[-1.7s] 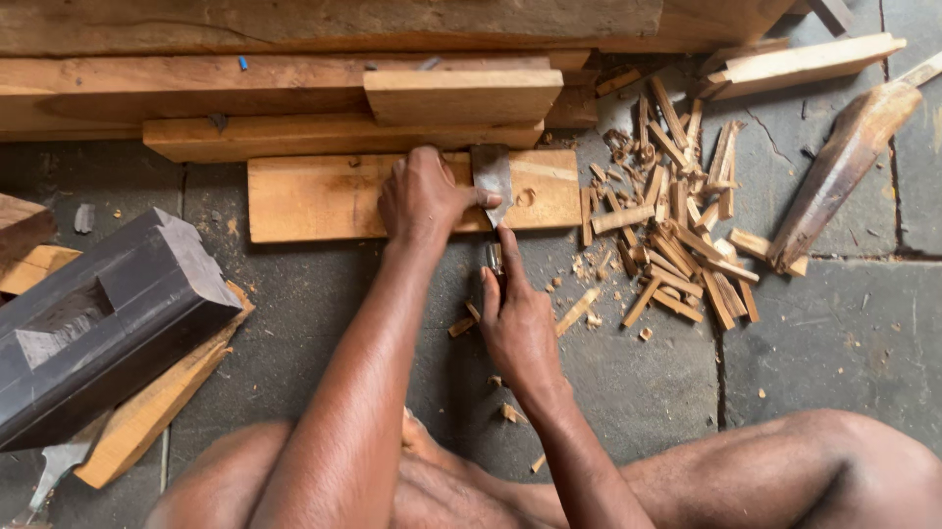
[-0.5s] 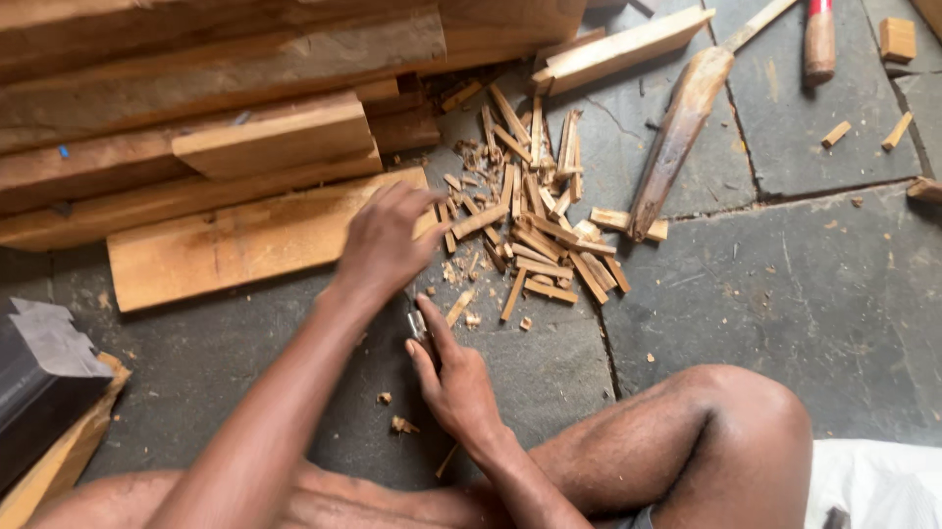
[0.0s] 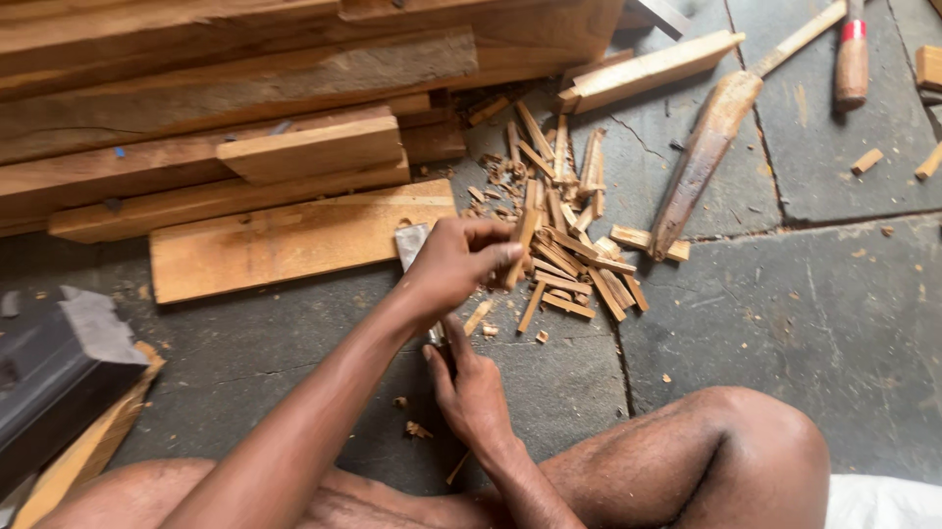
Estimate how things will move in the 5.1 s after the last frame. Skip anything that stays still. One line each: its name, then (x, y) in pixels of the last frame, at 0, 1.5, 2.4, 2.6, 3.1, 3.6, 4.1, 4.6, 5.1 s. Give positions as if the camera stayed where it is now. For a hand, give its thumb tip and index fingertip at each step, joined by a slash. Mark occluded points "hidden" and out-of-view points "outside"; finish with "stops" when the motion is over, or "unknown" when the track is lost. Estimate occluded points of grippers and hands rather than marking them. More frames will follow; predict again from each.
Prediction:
wide chisel with dark wooden handle: (434, 326) (432, 142) (356, 155) (361, 167) (344, 141) (334, 179) (351, 140) (351, 147) (357, 146)
small thin wooden stick: (520, 247) (392, 210) (387, 222) (387, 223) (381, 224) (384, 218) (382, 208) (384, 207) (379, 201)
left hand: (514, 249)/(521, 246) (398, 225)/(384, 203) (385, 221)/(379, 212) (384, 223)/(377, 212) (388, 213)/(377, 211) (386, 220)/(381, 210) (381, 214)/(380, 196) (385, 216)/(383, 200) (378, 211)/(382, 198)
right hand: (430, 348)/(446, 309) (442, 76)/(446, 52) (358, 113)/(372, 99) (364, 133)/(375, 114) (339, 100)/(350, 90) (330, 148)/(347, 126) (311, 119)/(340, 144) (328, 128)/(341, 130) (327, 124)/(344, 143)

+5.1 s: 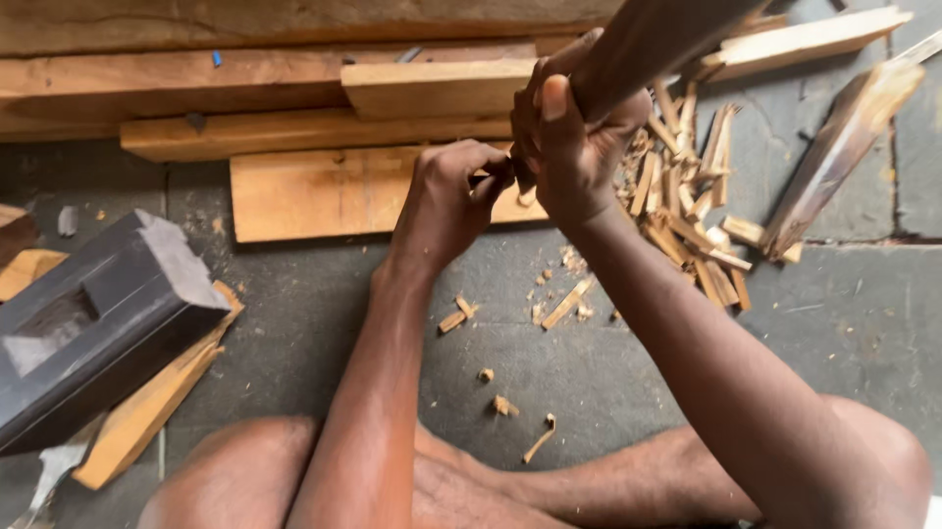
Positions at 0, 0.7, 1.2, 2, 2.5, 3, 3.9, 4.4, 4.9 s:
wide chisel with dark wooden handle: (567, 110) (571, 128) (573, 118) (551, 129) (557, 114) (558, 124) (551, 122) (559, 121) (588, 164)
small thin wooden stick: (511, 166) (515, 173) hidden hidden (502, 170) (503, 171) (495, 172) (511, 173) (477, 180)
left hand: (507, 177)/(516, 164) (515, 175)/(518, 160) (509, 177)/(517, 158) (505, 183)/(504, 167) (497, 180)/(505, 159) (493, 179)/(503, 159) (495, 185)/(497, 168) (504, 178)/(501, 159) (452, 176)/(450, 167)
right hand: (549, 79)/(541, 103) (556, 106)/(548, 109) (542, 110)/(537, 122) (524, 119)/(522, 135) (574, 8)/(585, 41) (543, 44)/(571, 51) (539, 57)/(559, 61) (551, 64)/(552, 91) (640, 114)/(642, 109)

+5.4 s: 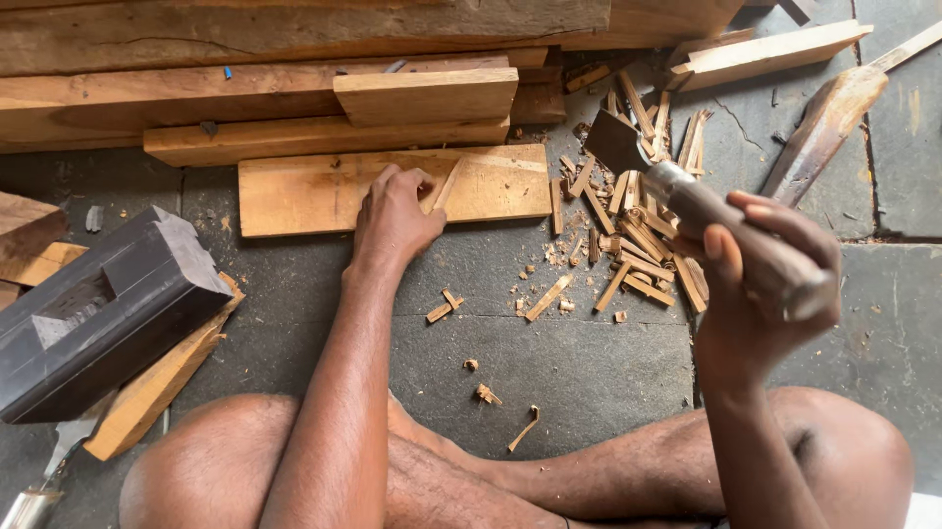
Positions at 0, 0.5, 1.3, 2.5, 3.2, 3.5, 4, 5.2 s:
wide chisel with dark wooden handle: (667, 182) (652, 240) (622, 314) (504, 303) (501, 293) (496, 288) (482, 253) (495, 304)
small thin wooden stick: (446, 187) (460, 189) (452, 173) (464, 167) stops
left hand: (435, 218)/(427, 190) (466, 191)/(453, 189) (467, 175)/(450, 179) (477, 166)/(449, 171) (493, 223)/(404, 141) (497, 211)/(386, 143) (482, 199)/(377, 137) (491, 219)/(441, 145)
right hand: (712, 233)/(750, 225) (679, 387)/(664, 353) (591, 392)/(622, 337) (496, 353)/(516, 292) (494, 335)/(517, 281) (490, 326)/(513, 269) (471, 283)/(495, 224) (486, 340)/(513, 279)

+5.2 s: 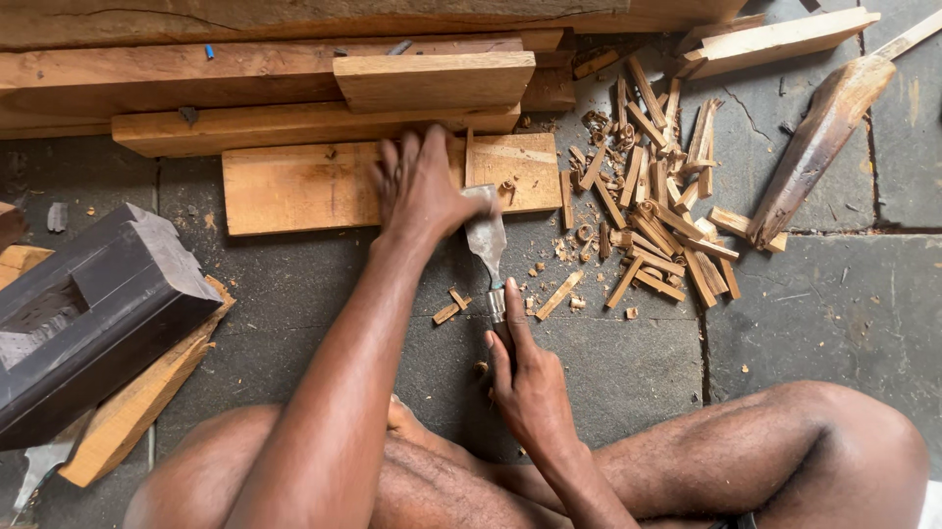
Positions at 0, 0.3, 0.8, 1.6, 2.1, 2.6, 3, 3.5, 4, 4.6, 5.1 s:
wide chisel with dark wooden handle: (497, 300) (498, 288) (494, 233) (558, 276) (541, 293) (531, 300) (532, 298) (515, 301) (510, 299) (496, 250) (566, 291)
left hand: (489, 210)/(436, 133) (500, 213)/(402, 128) (492, 155)/(428, 149) (469, 170)/(449, 168) (470, 161)/(451, 163) (475, 164)/(452, 163) (462, 162)/(454, 160) (472, 160)/(453, 153) (504, 195)/(432, 131) (488, 163)/(390, 133) (471, 163)/(448, 153)
right hand: (489, 337)/(516, 274) (493, 327)/(519, 268) (482, 269)/(513, 214) (552, 319)/(568, 266) (532, 338)/(558, 282) (521, 346)/(543, 288) (522, 344)/(549, 287) (509, 341)/(527, 282) (504, 337)/(524, 281) (487, 276)/(508, 218) (553, 322)/(588, 268)

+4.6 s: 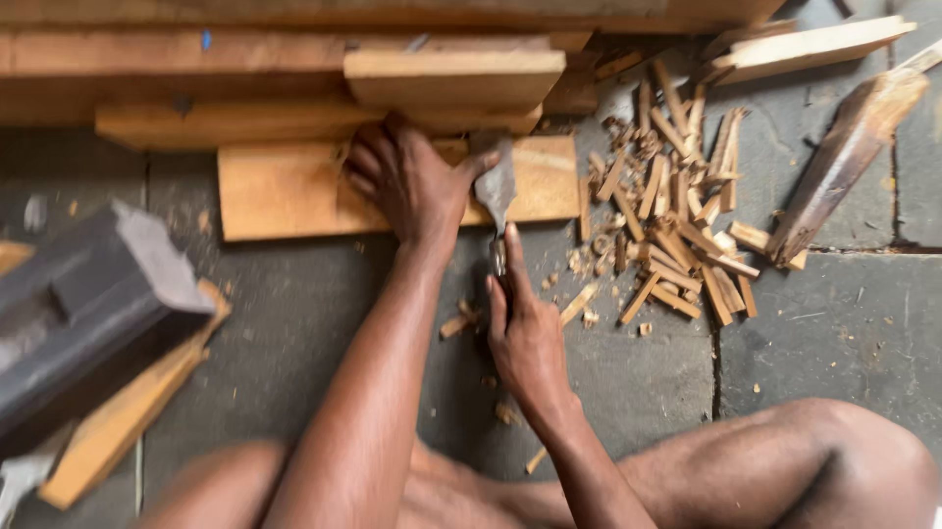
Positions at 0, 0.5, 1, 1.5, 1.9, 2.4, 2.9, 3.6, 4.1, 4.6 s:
wide chisel with dark wooden handle: (500, 253) (571, 299) (519, 300) (520, 302) (510, 303) (510, 279) (496, 229) (534, 309) (523, 304) (514, 289)
left hand: (495, 161)/(393, 124) (477, 159)/(454, 148) (446, 152)/(449, 149) (477, 151)/(458, 145) (487, 147)/(457, 129) (502, 207)/(408, 118) (487, 159)/(393, 95) (494, 166)/(457, 146) (508, 187)/(438, 124) (509, 204)/(411, 118)
right hand: (491, 281)/(516, 221) (557, 332)/(595, 276) (509, 336)/(533, 275) (513, 340)/(535, 279) (502, 341)/(528, 283) (504, 311)/(529, 250) (486, 262)/(516, 201) (521, 341)/(551, 276) (520, 342)/(542, 282) (510, 327)/(533, 270)

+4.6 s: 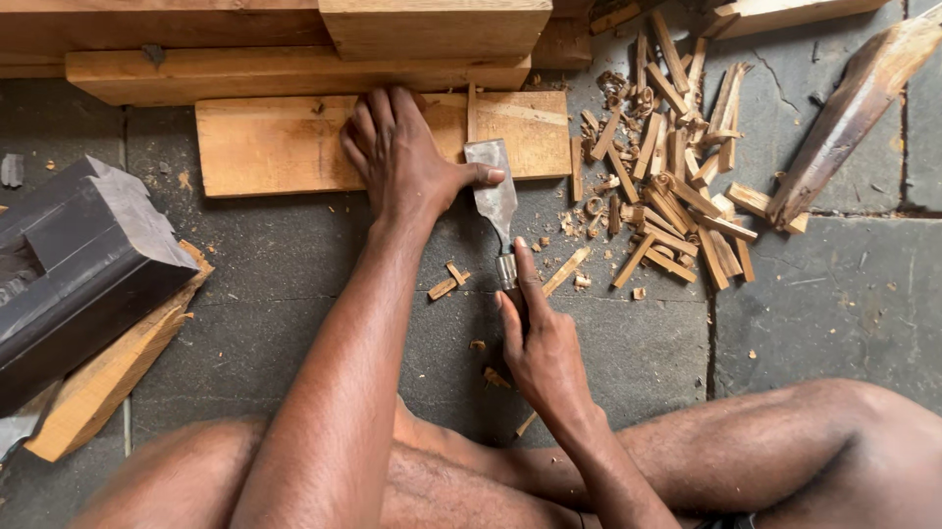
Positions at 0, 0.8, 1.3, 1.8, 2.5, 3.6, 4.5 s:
wide chisel with dark wooden handle: (508, 267) (488, 250) (493, 200) (561, 268) (509, 279) (549, 252) (532, 283)
left hand: (503, 179)/(397, 88) (485, 196)/(384, 110) (496, 113)/(364, 42) (472, 120)/(449, 124) (484, 122)/(442, 116) (471, 142)/(431, 123) (475, 126)/(460, 130)
right hand: (503, 307)/(527, 248) (476, 272)/(503, 212) (484, 232)/(514, 170) (544, 302)/(581, 238) (502, 308)/(520, 246) (533, 283)/(560, 233) (521, 316)/(542, 252)

